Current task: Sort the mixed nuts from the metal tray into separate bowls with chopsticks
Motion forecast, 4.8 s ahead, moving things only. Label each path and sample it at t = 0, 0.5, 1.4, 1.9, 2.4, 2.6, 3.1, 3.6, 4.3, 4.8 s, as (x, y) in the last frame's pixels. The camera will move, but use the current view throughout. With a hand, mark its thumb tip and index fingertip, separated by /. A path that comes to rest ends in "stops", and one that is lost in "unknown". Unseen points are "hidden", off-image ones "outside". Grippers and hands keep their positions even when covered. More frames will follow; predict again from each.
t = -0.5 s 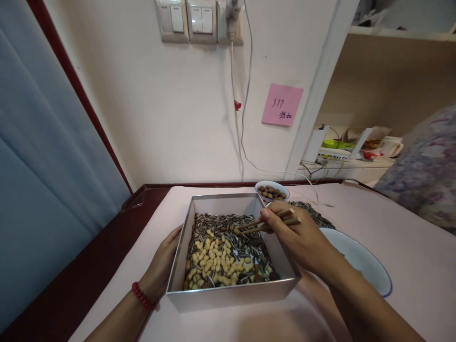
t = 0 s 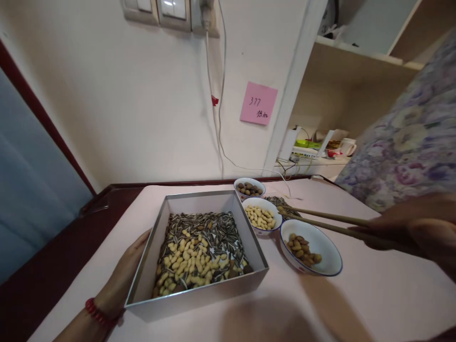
wooden chopsticks: (251, 220) (266, 218) (233, 219) (236, 220) (240, 221) (242, 222) (222, 225) (228, 222) (223, 232) (220, 239)

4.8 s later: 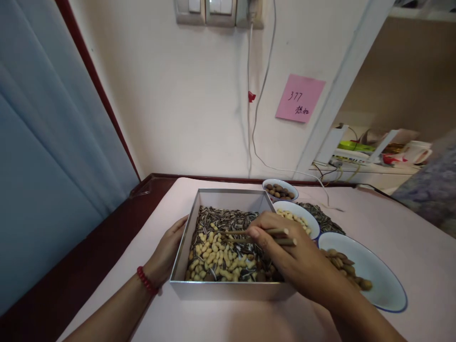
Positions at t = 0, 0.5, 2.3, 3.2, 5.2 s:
wooden chopsticks: (256, 237) (260, 234) hidden (248, 243) (323, 248)

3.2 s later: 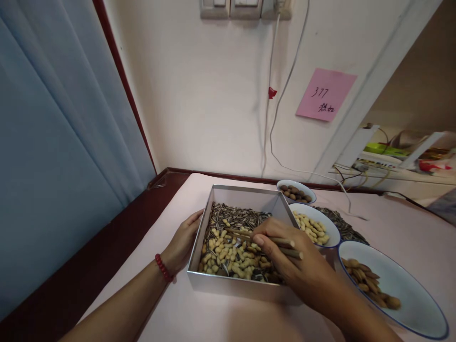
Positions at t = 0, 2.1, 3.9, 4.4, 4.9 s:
wooden chopsticks: (265, 241) (361, 254) (306, 241) (330, 249) (365, 262)
right hand: (256, 236)/(255, 249) (388, 265)/(361, 258) (299, 233)/(291, 244) unknown

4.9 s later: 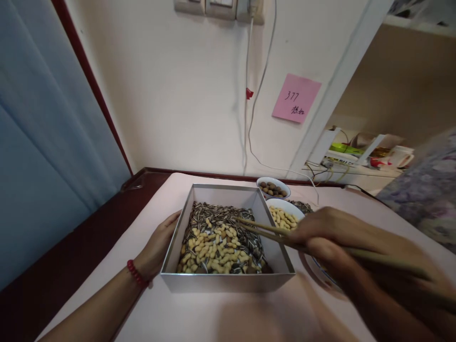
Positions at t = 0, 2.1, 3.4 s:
wooden chopsticks: (313, 246) hidden (259, 232)

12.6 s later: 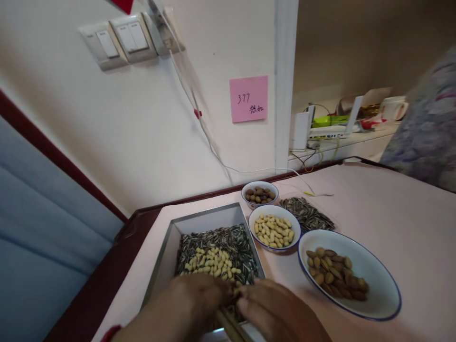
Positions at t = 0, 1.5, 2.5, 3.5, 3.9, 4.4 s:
wooden chopsticks: (229, 323) (180, 237) (195, 250) (189, 263) (198, 258) (202, 251)
left hand: (228, 306)/(240, 316) (212, 254)/(216, 257) (221, 267)/(223, 268) (216, 286)/(222, 280) (222, 280)/(226, 274) (225, 266)/(228, 262)
right hand: (243, 337)/(233, 312) (241, 320)/(239, 309) (242, 319)/(240, 311) (249, 330)/(240, 320) (251, 333)/(241, 322) (251, 331)/(239, 316)

